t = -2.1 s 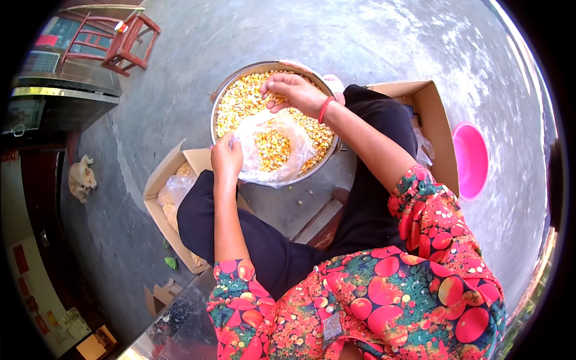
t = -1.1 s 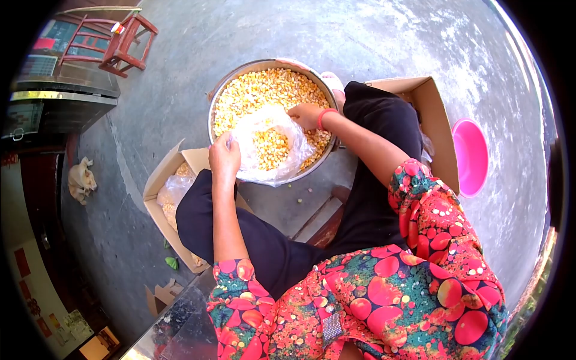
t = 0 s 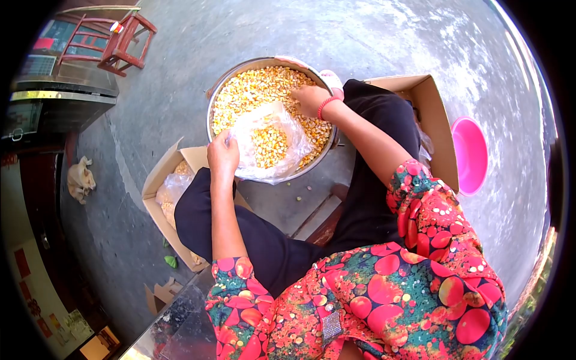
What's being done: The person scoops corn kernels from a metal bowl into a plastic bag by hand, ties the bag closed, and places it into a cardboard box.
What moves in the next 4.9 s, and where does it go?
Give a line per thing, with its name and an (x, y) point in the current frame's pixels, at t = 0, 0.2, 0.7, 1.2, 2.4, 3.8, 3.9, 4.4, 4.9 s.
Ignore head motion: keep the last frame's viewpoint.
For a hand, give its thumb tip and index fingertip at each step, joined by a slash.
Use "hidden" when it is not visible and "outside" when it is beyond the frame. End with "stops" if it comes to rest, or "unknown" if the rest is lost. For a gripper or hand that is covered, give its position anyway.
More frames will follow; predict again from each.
clear plastic bag of corn kernels: (268, 144) (268, 144) (268, 144) (268, 149) (262, 134) stops
right hand: (298, 103)/(295, 101) (297, 121)/(293, 118) (272, 83)/(268, 87) (262, 119)/(256, 113) (285, 113)/(285, 112) (291, 120)/(285, 113) (289, 118)/(283, 113) (260, 59)/(251, 66) (270, 75)/(265, 79)

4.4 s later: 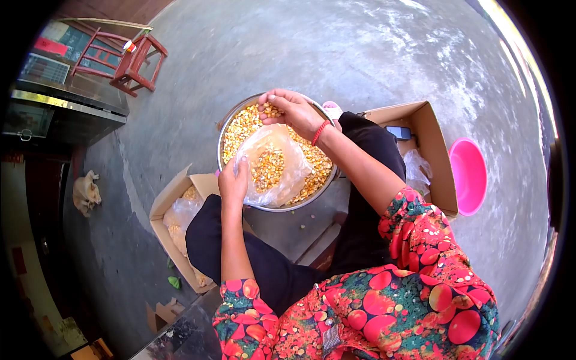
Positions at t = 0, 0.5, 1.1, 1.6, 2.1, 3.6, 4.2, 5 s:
right hand: (270, 97)/(261, 104) (278, 112)/(273, 115) (296, 148)/(295, 149) (269, 105)/(263, 113) (288, 106)/(286, 106) (290, 109)/(289, 108) (292, 146)/(291, 144) (261, 155)/(255, 156)

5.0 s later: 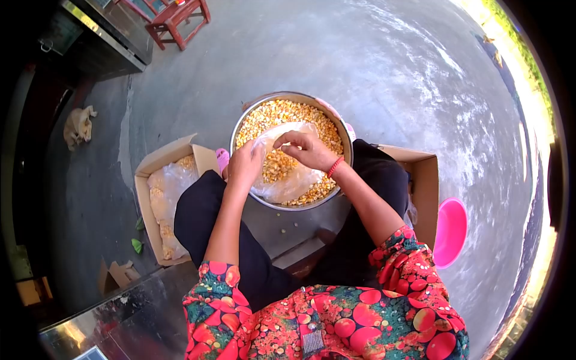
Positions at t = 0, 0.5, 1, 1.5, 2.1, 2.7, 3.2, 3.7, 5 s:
clear plastic bag of corn kernels: (284, 166) (275, 158) (274, 155) (292, 159) (300, 201) (312, 219) (306, 201) (315, 206) (290, 201)
left hand: (260, 145)/(257, 146) (241, 131)/(246, 127) (255, 143)/(256, 131) (278, 177)/(281, 168) (285, 219)/(278, 195) (252, 237)/(252, 225) (302, 240)/(302, 225) (303, 248)/(307, 228) (283, 188)/(287, 177)
right hand: (284, 148)/(277, 148) (302, 146)/(301, 147) (306, 148)/(302, 146) (320, 151)/(314, 134) (302, 211)/(301, 199) (325, 229)/(319, 218) (285, 230)/(278, 226) (296, 222)/(294, 227) (322, 221)/(333, 190)

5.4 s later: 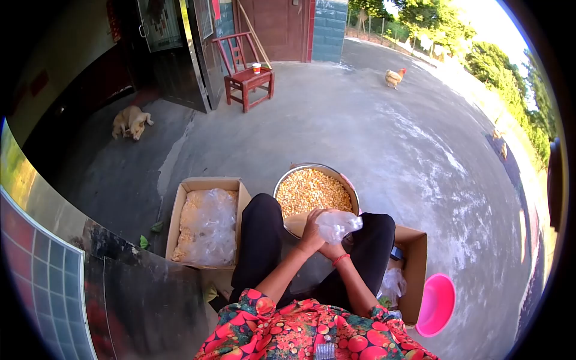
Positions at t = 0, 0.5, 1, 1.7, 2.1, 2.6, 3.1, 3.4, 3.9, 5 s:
clear plastic bag of corn kernels: (328, 225) (340, 240) (283, 242) (301, 250) (260, 237) (190, 241) (195, 243) (198, 244) stops
left hand: (334, 226)/(336, 215) (335, 230)/(333, 202) (324, 256)/(322, 243) (321, 239)/(330, 231) (276, 210)/(281, 206) (201, 240)/(197, 239) (234, 246)/(234, 234) (228, 251)/(228, 246) (233, 256)/(233, 253) (217, 228)/(218, 225)
right hand: (309, 242)/(317, 219) (342, 243)/(340, 221) (311, 246)/(304, 230) (327, 221)/(319, 209) (341, 205)/(338, 196) (354, 221)/(351, 217) (351, 231)/(348, 228) (355, 233)/(351, 230) (386, 223)/(384, 220) (384, 284)/(388, 281)

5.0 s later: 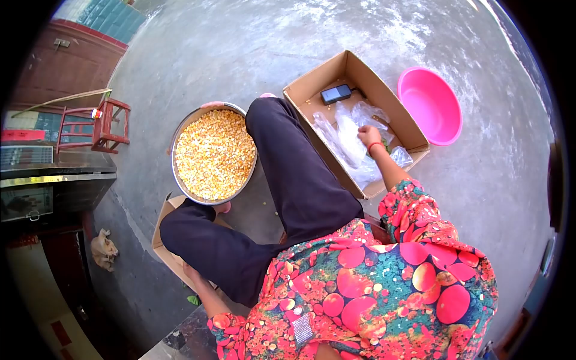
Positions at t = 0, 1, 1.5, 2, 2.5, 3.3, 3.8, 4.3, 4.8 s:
clear plastic bag: (352, 141) (199, 155) (208, 196) (214, 198) (223, 223) (220, 205) (218, 197) (209, 201) (197, 201)
left hand: (190, 254)/(190, 249) (211, 177)/(207, 160) (196, 209)/(192, 194) (213, 201)/(190, 188) (175, 232)/(173, 228) (199, 222)/(203, 217) (215, 237)/(207, 223) (168, 237)/(173, 232) (159, 218)/(167, 221)
right hand: (358, 135)/(359, 127) (208, 169)/(189, 159) (220, 176)/(219, 176) (227, 214)/(233, 207) (235, 177)/(242, 172) (241, 184)/(235, 171) (242, 139)/(241, 137) (258, 156)/(253, 151) (221, 164)/(223, 165)

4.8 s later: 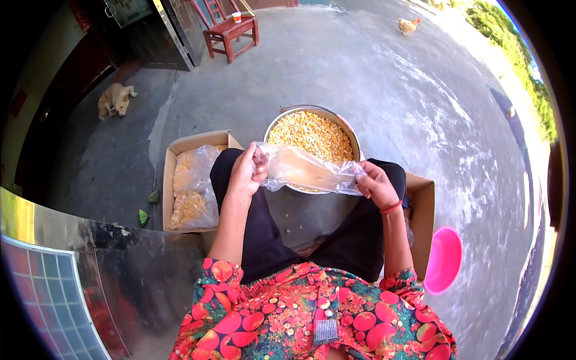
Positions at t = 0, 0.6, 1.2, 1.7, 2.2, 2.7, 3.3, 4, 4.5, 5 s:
clear plastic bag: (308, 171) (313, 130) (323, 132) (317, 133) (299, 118) (309, 130) (313, 128) (323, 135) stops
left hand: (252, 143)/(257, 153) (273, 115)/(277, 121) (294, 127)/(295, 132) (286, 117)/(287, 121) (273, 115)/(282, 118) (285, 122)/(293, 131) (286, 121)/(290, 124) (296, 123)/(300, 125) (296, 124)/(297, 123) (305, 127)/(306, 129)
right hand: (358, 173)/(353, 173) (365, 121)/(355, 127) (367, 117)/(361, 122) (356, 121)/(350, 125) (325, 151)/(326, 145) (316, 168)/(317, 162) (352, 116)/(349, 117) (312, 135)/(309, 138) (327, 125)/(328, 117) (318, 172)/(319, 169)

